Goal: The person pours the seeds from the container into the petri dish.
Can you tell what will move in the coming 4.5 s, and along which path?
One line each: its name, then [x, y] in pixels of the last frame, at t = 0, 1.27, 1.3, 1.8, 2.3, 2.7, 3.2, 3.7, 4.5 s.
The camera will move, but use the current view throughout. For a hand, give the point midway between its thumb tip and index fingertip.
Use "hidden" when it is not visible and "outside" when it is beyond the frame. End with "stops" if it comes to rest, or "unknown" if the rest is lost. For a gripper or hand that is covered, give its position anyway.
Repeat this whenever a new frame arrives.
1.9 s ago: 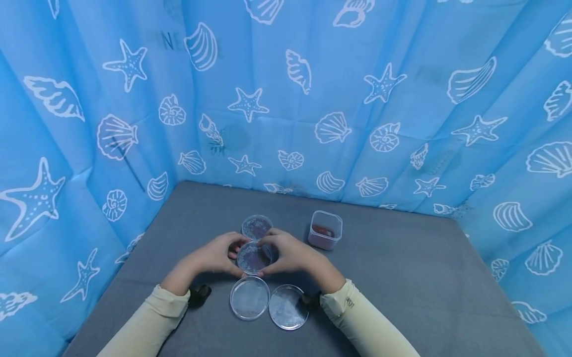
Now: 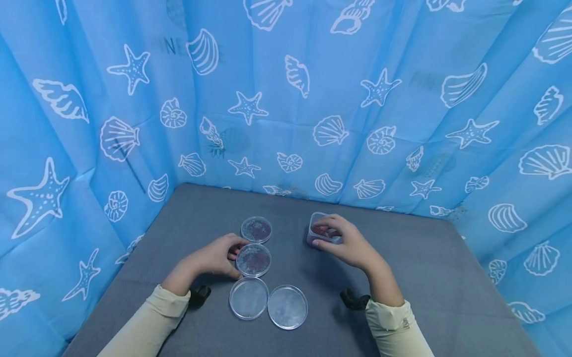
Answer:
right hand: [319, 234] [333, 233] stops

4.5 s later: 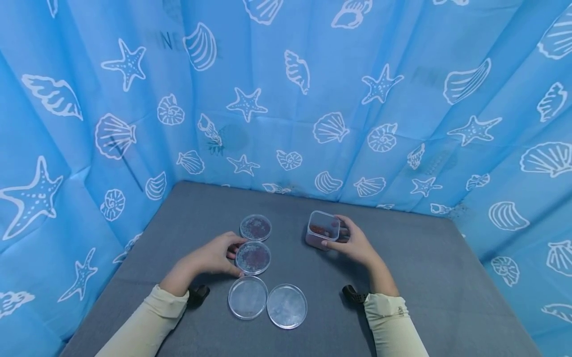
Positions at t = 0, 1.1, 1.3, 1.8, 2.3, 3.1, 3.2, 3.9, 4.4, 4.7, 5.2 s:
square clear plastic seed container: [323, 230] [322, 231] [321, 231] [321, 232] [321, 234] [321, 233] [321, 233] [318, 235] [309, 235] [302, 238] [288, 246]
left hand: [251, 258] [247, 257] [245, 257] [236, 264] [236, 279] [250, 294] stops
right hand: [335, 229] [334, 229] [334, 230] [333, 231] [334, 232] [333, 232] [334, 232] [329, 234] [321, 234] [313, 237] [299, 246]

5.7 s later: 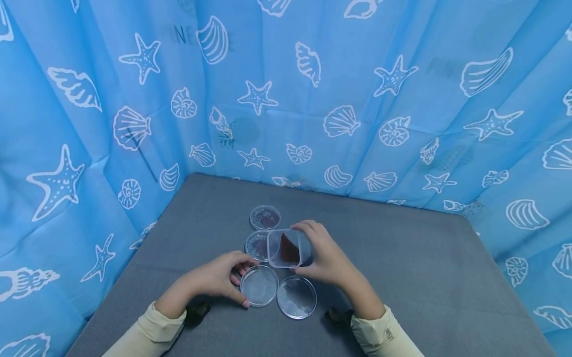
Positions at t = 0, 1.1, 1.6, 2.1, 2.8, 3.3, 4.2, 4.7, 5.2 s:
square clear plastic seed container: [289, 249] [282, 254] [280, 254] [279, 255] [277, 255] [278, 255] [277, 255] [279, 254] [282, 254]
right hand: [297, 249] [288, 257] [285, 259] [282, 261] [282, 263] [282, 263] [281, 262] [284, 259] [289, 255]

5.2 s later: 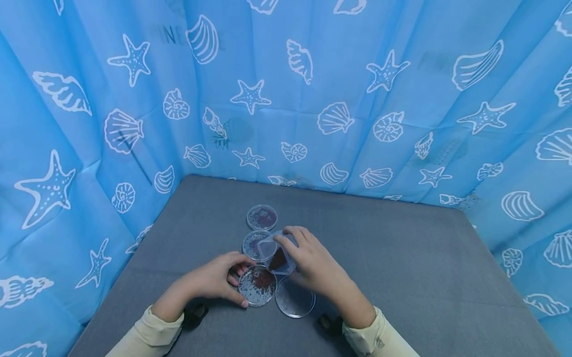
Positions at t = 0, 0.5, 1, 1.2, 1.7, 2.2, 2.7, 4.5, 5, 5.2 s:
square clear plastic seed container: [279, 253] [282, 252] [287, 249] [291, 247] [301, 242] [308, 239] [325, 232] [330, 224] stops
right hand: [285, 254] [290, 253] [295, 250] [300, 247] [309, 243] [316, 239] [335, 232] [345, 230] [346, 237] [344, 247]

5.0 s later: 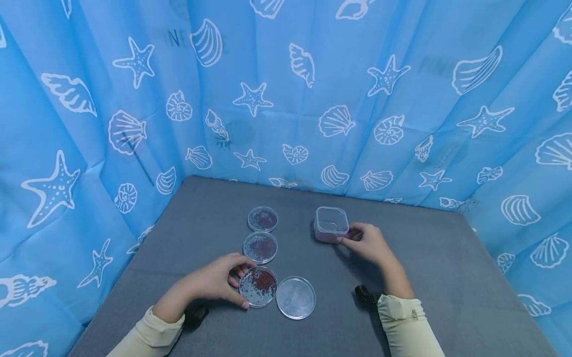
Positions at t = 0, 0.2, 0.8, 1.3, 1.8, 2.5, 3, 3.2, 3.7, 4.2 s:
clear round petri dish lid: [296, 297] [296, 297] [296, 297] [296, 297] [296, 297] [297, 298] [297, 296] [296, 296] [305, 288] [308, 281]
right hand: [347, 239] [344, 249] [320, 272] [309, 291] [310, 295] [310, 296] [310, 294] [311, 291] [313, 280] [312, 275]

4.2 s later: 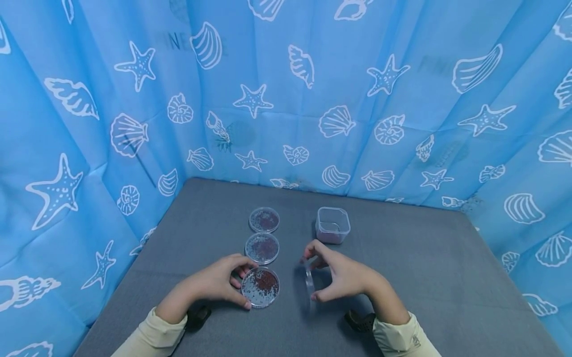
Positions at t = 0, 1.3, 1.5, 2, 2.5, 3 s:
clear round petri dish lid: [309, 282] [296, 286] [291, 285] [281, 283] [268, 284] [261, 285]
right hand: [313, 275] [299, 284] [295, 284] [287, 284] [280, 290] [270, 292]

